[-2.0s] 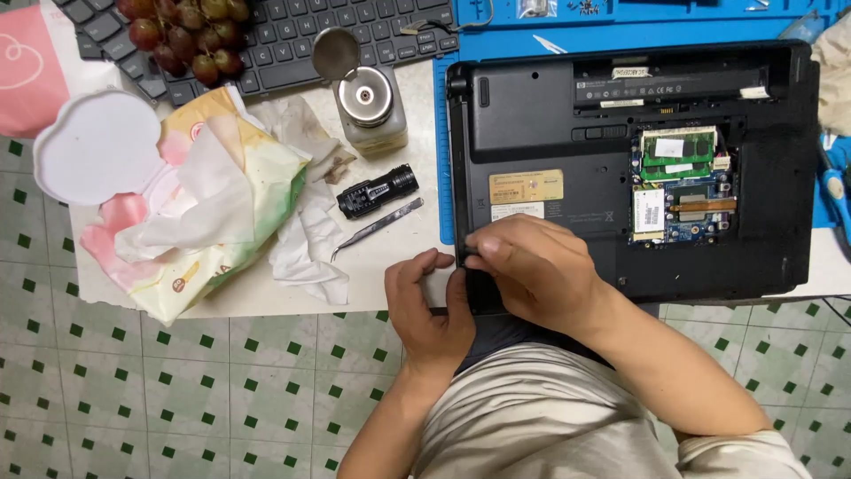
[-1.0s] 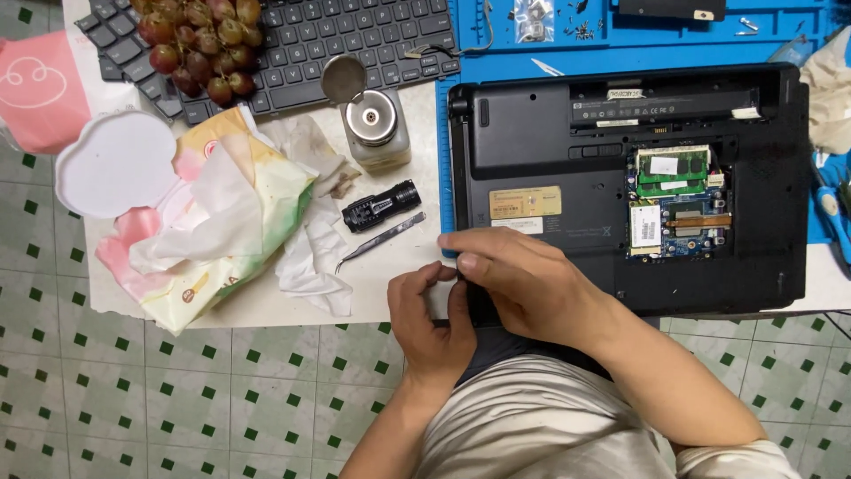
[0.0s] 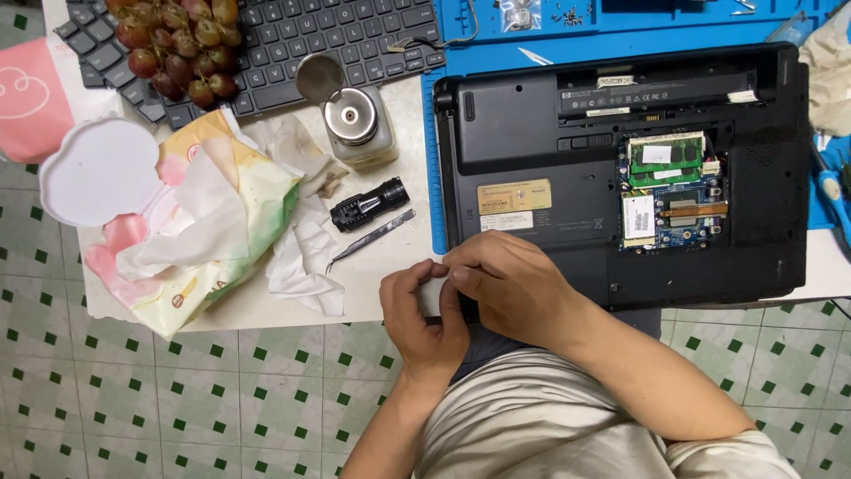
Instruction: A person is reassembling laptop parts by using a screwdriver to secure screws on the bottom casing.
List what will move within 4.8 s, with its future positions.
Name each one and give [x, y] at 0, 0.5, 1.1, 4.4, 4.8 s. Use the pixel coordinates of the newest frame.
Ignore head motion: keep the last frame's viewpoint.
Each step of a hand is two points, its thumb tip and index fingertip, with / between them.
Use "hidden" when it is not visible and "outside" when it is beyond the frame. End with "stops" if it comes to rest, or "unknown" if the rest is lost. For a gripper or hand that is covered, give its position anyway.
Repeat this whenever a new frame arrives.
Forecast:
black precision screwdriver: [476, 279] [509, 290] [821, 270] hidden [738, 351]
left hand: [451, 278]/[430, 262] [437, 290]/[418, 276] [216, 93]/[169, 93] [435, 358]/[409, 366] [412, 299]/[383, 297]
right hand: [461, 264]/[432, 262] [496, 292]/[549, 298] [821, 245]/[814, 255] [771, 388]/[735, 336] [722, 322]/[715, 309]

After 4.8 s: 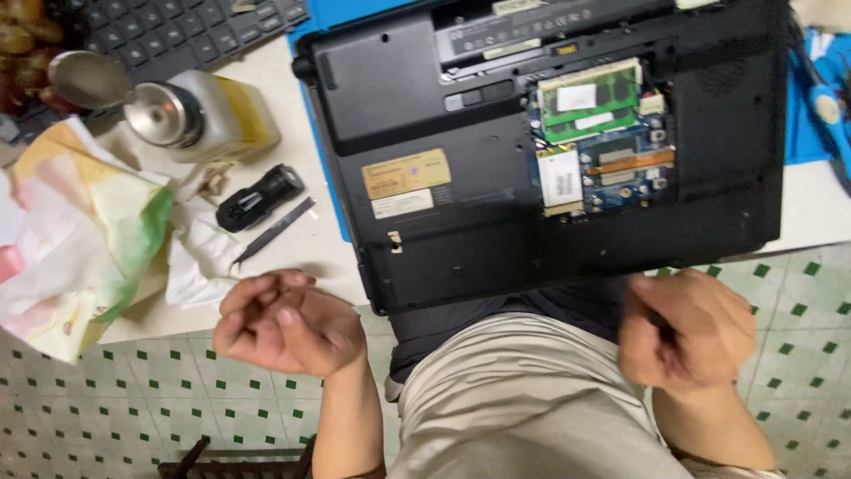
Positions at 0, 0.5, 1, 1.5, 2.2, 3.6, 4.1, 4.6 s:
black precision screwdriver: [665, 333] [626, 293] [622, 307] [625, 320] [511, 319] [447, 332] [493, 284] [500, 249]
left hand: [284, 311]/[248, 315] [294, 289]/[265, 287] [317, 278]/[294, 281] [316, 276]/[293, 277] [299, 288]/[279, 292] [293, 292]/[276, 288] [295, 285]/[277, 285] [302, 283]/[282, 284]
right hand: [652, 297]/[643, 285] [630, 282]/[617, 254] [627, 289]/[613, 262] [625, 300]/[615, 263] [480, 314]/[494, 267] [453, 282]/[438, 275] [437, 276]/[415, 255] [406, 273]/[391, 256]

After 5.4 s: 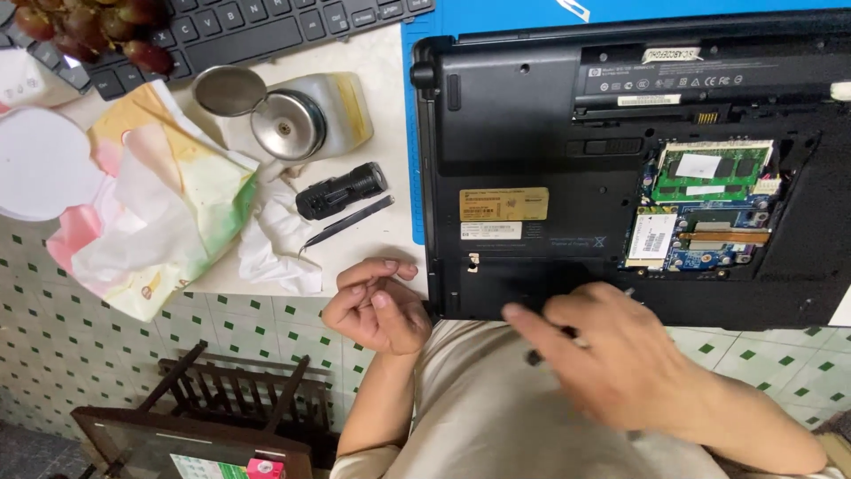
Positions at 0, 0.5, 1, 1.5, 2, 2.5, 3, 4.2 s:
black precision screwdriver: [558, 339] [554, 315] [529, 327] [471, 335] [547, 350] [620, 364] [762, 338] [769, 331]
right hand: [572, 358]/[515, 316] [515, 326]/[530, 308] [479, 310]/[481, 304] [469, 318]/[443, 308] [470, 337]/[448, 315] [581, 373]/[587, 357] [736, 338]/[770, 333] [770, 331]/[791, 324]

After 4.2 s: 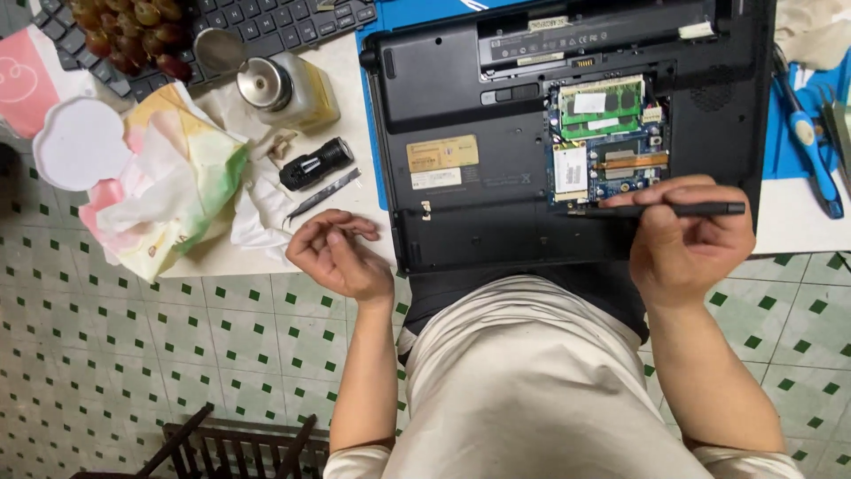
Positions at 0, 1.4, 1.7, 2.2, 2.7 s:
black precision screwdriver: [658, 210] [689, 216] [694, 225] [695, 234] [702, 240]
left hand: [332, 232]/[320, 227] [323, 233]/[308, 228] [329, 240]/[317, 233] [337, 238]/[325, 232] [348, 242]/[333, 239]
right hand: [656, 207]/[675, 202] [703, 216]/[714, 207] [702, 230]/[713, 215] [699, 237]/[714, 220] [704, 243]/[739, 231]

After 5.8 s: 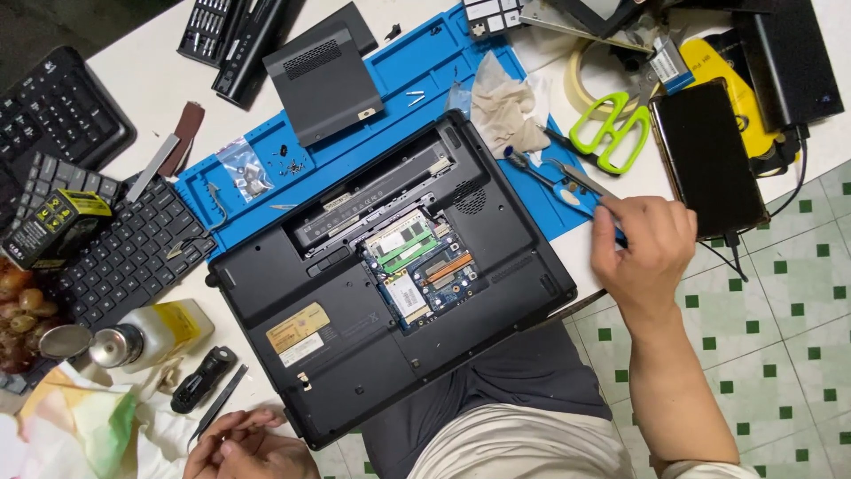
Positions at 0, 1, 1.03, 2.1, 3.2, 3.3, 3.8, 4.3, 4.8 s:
left hand: [235, 444]/[209, 441] [225, 435]/[223, 427] [225, 435]/[223, 426] [224, 445]/[218, 441] [221, 445]/[220, 439] [220, 445]/[219, 440] [223, 443]/[221, 437] [203, 436]/[195, 429] [202, 436]/[199, 428]
right hand: [600, 206]/[602, 203] [499, 220]/[510, 179] [498, 218]/[510, 178] [300, 186]/[294, 182] [275, 186]/[263, 215] [274, 186]/[265, 214] [277, 182]/[268, 196] [287, 193]/[264, 209] [284, 196]/[266, 210]

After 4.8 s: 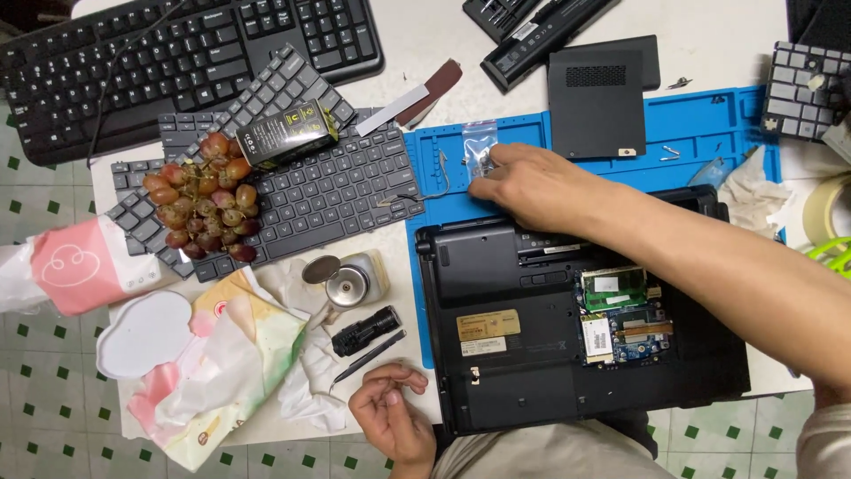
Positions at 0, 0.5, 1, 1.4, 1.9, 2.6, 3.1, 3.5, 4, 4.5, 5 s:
tiny screw: hidden hidden hidden [617, 373] [599, 371] [582, 366] hidden hidden hidden [582, 359] [586, 375]
right hand: [514, 193]/[496, 200] [510, 182]/[496, 177] [616, 332]/[610, 330] [646, 378]/[629, 377] [607, 364]/[601, 374] [589, 359]/[584, 367] [598, 363]/[588, 375] [598, 361]/[589, 372] [596, 360]/[590, 373] [586, 358]/[590, 360] [589, 373]/[588, 376]

